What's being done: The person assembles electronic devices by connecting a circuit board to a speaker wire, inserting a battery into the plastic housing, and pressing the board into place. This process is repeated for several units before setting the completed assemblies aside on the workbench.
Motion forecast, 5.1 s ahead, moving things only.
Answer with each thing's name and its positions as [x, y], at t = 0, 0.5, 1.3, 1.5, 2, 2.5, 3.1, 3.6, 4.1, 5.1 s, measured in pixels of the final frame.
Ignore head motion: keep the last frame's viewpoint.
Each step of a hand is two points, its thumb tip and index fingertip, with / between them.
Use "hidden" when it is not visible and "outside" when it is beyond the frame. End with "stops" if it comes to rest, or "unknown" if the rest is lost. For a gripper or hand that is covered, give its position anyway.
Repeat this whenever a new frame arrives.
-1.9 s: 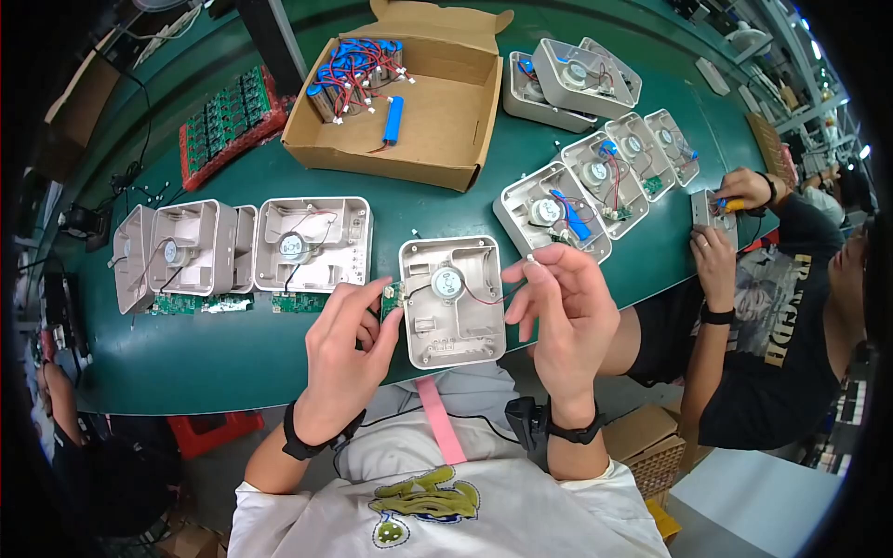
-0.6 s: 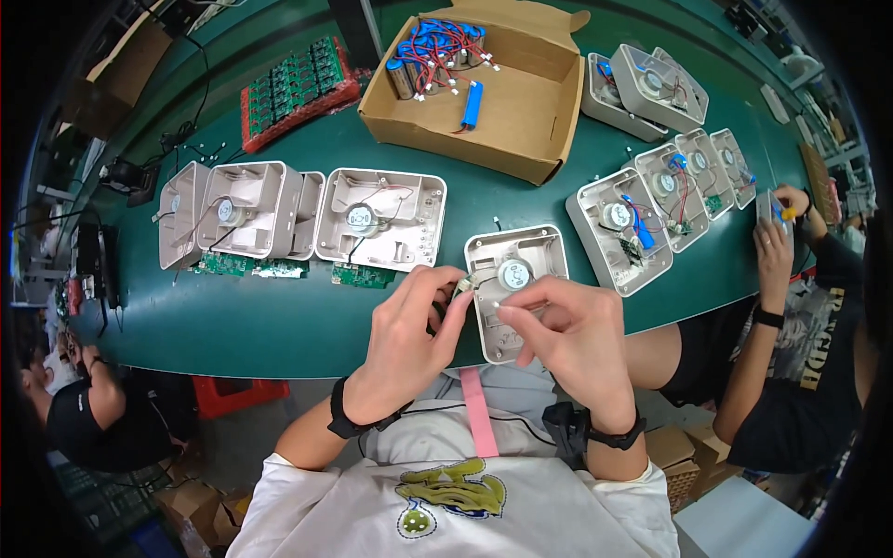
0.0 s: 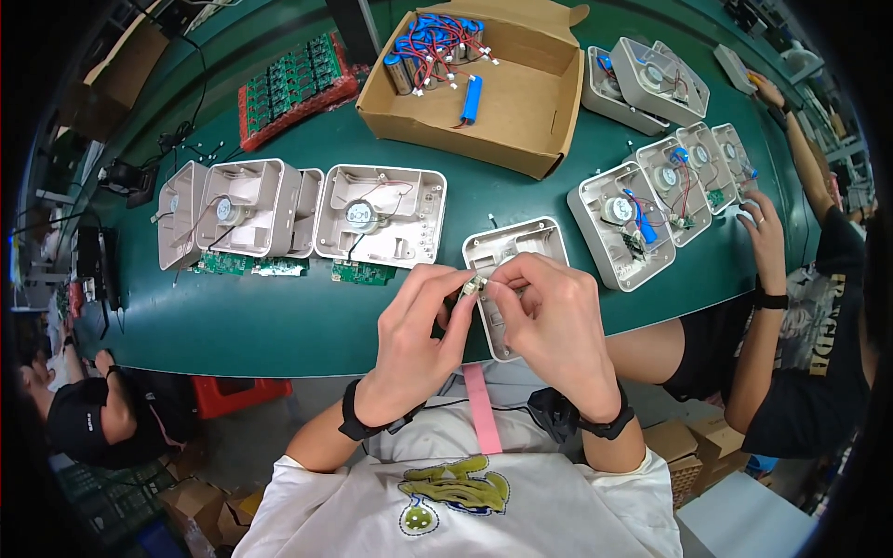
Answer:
blue battery with red lead: [472, 99] [472, 99] [472, 99] [472, 99] [513, 153] [576, 255] [548, 248] [546, 253] [536, 244] [524, 245]
left hand: [468, 301]/[469, 274] [467, 298]/[471, 272] [465, 299]/[473, 273] [473, 286]/[481, 264] [489, 287]/[494, 267] [482, 284]/[486, 267] [481, 293]/[483, 275] [475, 289]/[476, 272] [480, 291]/[475, 274] [484, 302]/[485, 284]
right hand: [497, 287]/[501, 286] [496, 287]/[502, 285] [509, 292]/[506, 286] [545, 154]/[522, 131] [509, 103]/[508, 96] [594, 215]/[590, 205] [572, 207]/[565, 195] [582, 214]/[565, 214] [507, 296]/[513, 290] [510, 287]/[513, 288]

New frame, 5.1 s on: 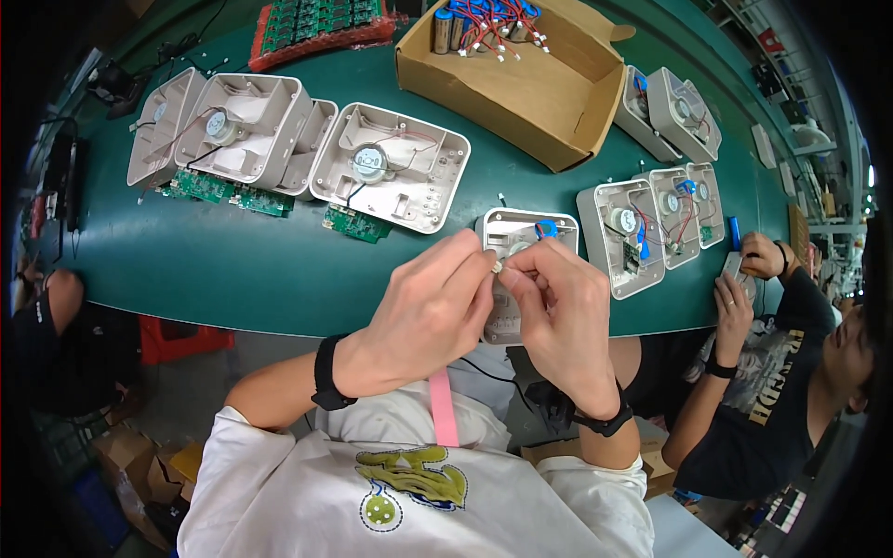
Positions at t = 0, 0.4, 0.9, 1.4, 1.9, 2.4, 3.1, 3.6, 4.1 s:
white plastic speaker housing: [527, 273] [527, 273] [527, 273] [528, 284] [528, 271] [554, 266] [617, 237] [631, 241] [631, 241]
white plastic speaker housing: [389, 167] [389, 167] [389, 167] [389, 167] [389, 167] [389, 167] [389, 167] [389, 167] [411, 179]
small green circuit board: [495, 268] [493, 259] [488, 260] [507, 318] [519, 320] [553, 315] [630, 274] [646, 277] [646, 277]
blue battery with red lead: [544, 230] [547, 228] [550, 230] [548, 237] [558, 248] [582, 250] [638, 215] [655, 219] [655, 219]
left hand: [482, 281]/[490, 261] [483, 271]/[492, 254] [483, 268]/[494, 249] [500, 272]/[492, 268] [491, 295]/[490, 300] [509, 338]/[522, 328] [489, 352]/[664, 317] [282, 282]/[279, 264] [363, 216]/[357, 223]
right hand: [513, 271]/[516, 272] [513, 264]/[519, 267] [524, 272]/[528, 260] [517, 350]/[559, 299] [494, 342]/[548, 299] [514, 319]/[569, 281] [598, 272]/[651, 235] [495, 274]/[472, 219] [435, 203]/[437, 188]

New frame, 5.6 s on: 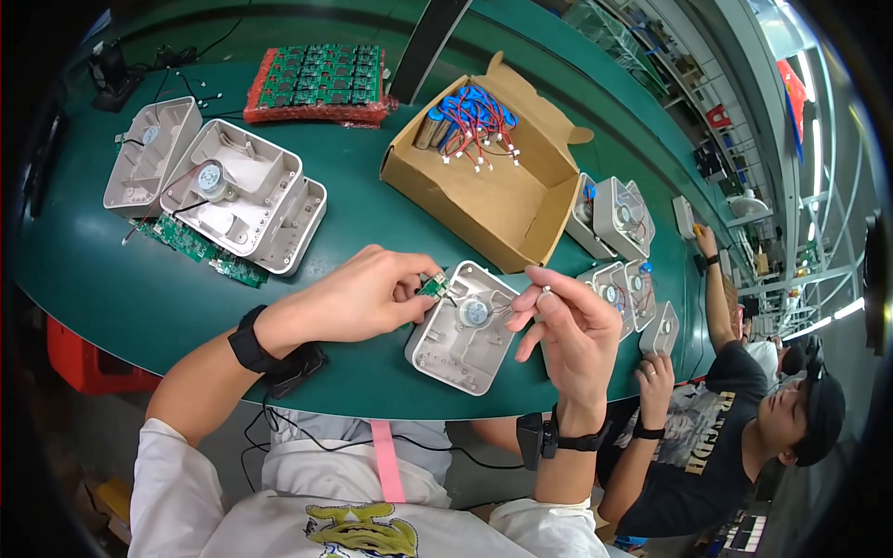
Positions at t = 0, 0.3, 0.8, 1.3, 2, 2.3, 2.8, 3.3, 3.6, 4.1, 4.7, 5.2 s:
small green circuit board: [431, 287] [432, 286] [436, 289] [436, 296] [425, 294] [426, 296] [424, 295] [420, 300] [421, 302] [417, 303] [423, 297] [424, 296]
blue battery with red lead: hidden hidden hidden hidden hidden hidden [520, 176] [518, 210] [558, 198] [558, 221] [516, 305] [507, 322]
right hand: [545, 293]/[529, 275] [535, 288]/[526, 282] [462, 300]/[468, 298] [457, 297]/[462, 298] [509, 189]/[508, 165] [469, 132]/[459, 118] [556, 148]/[547, 143] [565, 179]/[563, 178] [608, 170]/[594, 163] [650, 209]/[623, 185] [572, 274]/[546, 257] [526, 290]/[514, 291]

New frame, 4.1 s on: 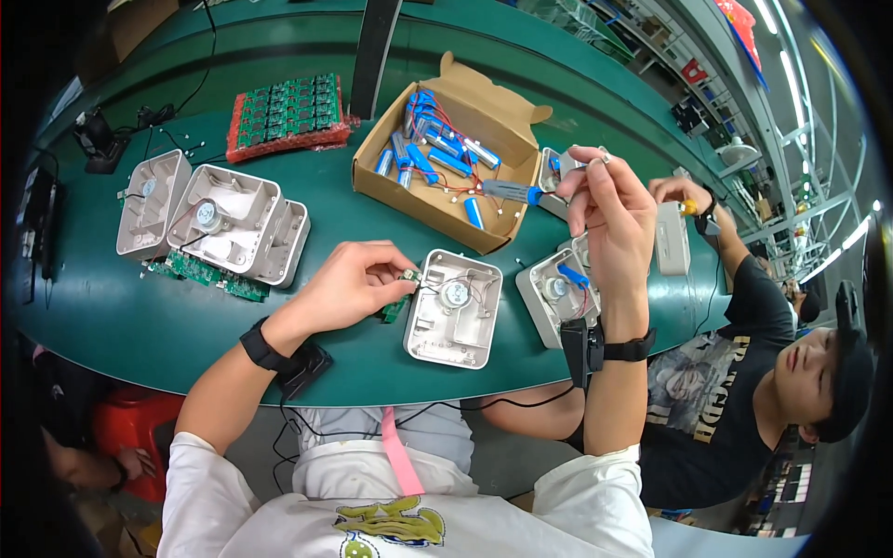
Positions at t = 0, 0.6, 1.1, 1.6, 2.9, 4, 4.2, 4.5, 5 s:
white plastic speaker housing: [453, 310] [453, 310] [453, 310] [453, 310] [453, 310] [414, 332] [417, 331] [424, 332] [504, 309]
small green circuit board: [402, 292] [407, 286] [407, 285] [420, 282] [413, 294] [393, 364] [394, 360] [412, 367] hidden
blue battery with red lead: [512, 193] [491, 278] [484, 295] hidden [486, 287] [453, 314] [456, 311] [457, 308] [521, 288]
left hand: [411, 286]/[410, 279] [412, 283]/[416, 275] [415, 283]/[415, 274] [414, 288]/[415, 277] [417, 296]/[427, 288] [387, 350]/[390, 325] [380, 353]/[391, 326] [391, 366]/[397, 338] [466, 383]/[485, 360]
right hand: [596, 162]/[568, 147] [537, 239]/[511, 228] [495, 261]/[486, 265] [433, 289]/[437, 295] [477, 299]/[476, 265] [452, 332]/[462, 303] [459, 330]/[464, 297] [453, 356]/[481, 305] [486, 360]/[515, 311]

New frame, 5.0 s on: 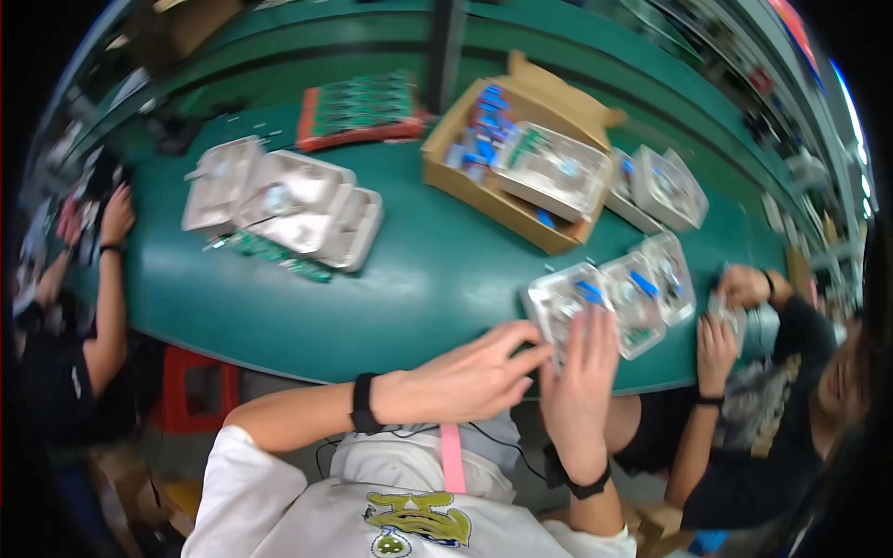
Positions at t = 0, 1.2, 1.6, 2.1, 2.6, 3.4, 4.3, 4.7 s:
white plastic speaker housing: [569, 314] [630, 299] stops
white plastic speaker housing: [296, 202] [387, 237] [449, 235] [545, 348] [550, 354] stops
white plastic speaker housing: [220, 184] [319, 195] [342, 216] stops
small green circuit board: [258, 248] [348, 281] [401, 276] [500, 371] [511, 329] [539, 313] [532, 320] [531, 318]
left hand: [521, 384]/[543, 362] [307, 206]/[289, 175] [252, 192]/[233, 165] [463, 386]/[461, 354] [513, 341]/[513, 322] [523, 320]/[526, 308] [521, 325]/[531, 314] [520, 328]/[529, 317]
right hand: [545, 364]/[579, 316] [407, 293]/[400, 200] [451, 291]/[484, 201] [532, 395]/[581, 335] [541, 345]/[551, 312] [580, 327]/[578, 322] [546, 328]/[553, 327] [543, 328]/[550, 326]

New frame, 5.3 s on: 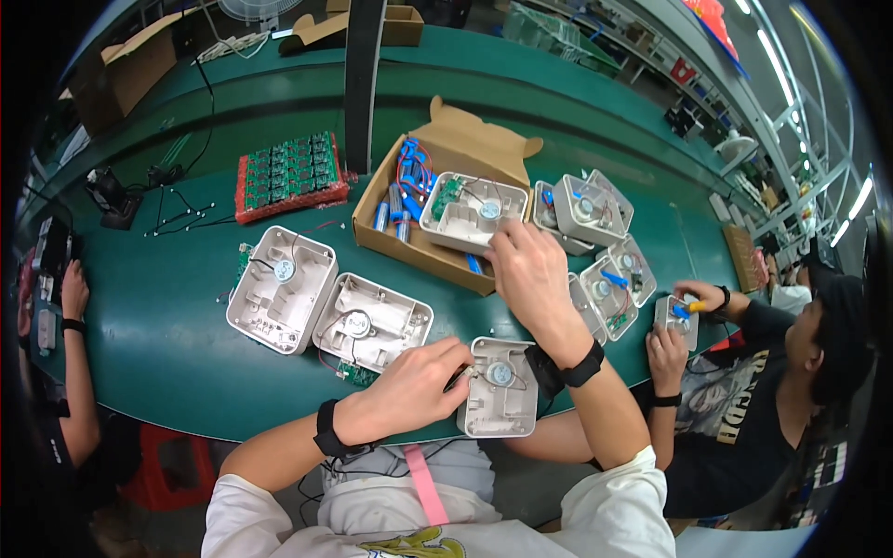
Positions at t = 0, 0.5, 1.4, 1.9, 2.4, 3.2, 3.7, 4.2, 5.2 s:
white plastic speaker housing: [474, 213] [488, 229] [466, 328] [459, 338] stops
small green circuit board: [446, 197] [444, 208] [435, 299] [425, 306] [433, 305] [431, 311] [437, 303] [436, 299] [450, 295]
left hand: [465, 377]/[469, 363] [466, 380]/[471, 360] [434, 309]/[423, 291] [428, 305]/[419, 293] [435, 307]/[424, 301] [434, 310]/[426, 303] [433, 309]/[420, 306] [434, 308]/[425, 303] [440, 308]/[439, 307]
right hand: [497, 257]/[499, 249] [521, 287]/[526, 280] [498, 380]/[503, 374] [498, 241]/[498, 233] [525, 260]/[514, 254] [512, 228]/[499, 220] [460, 302]/[456, 296] [461, 298]/[469, 283] [473, 295]/[486, 292]

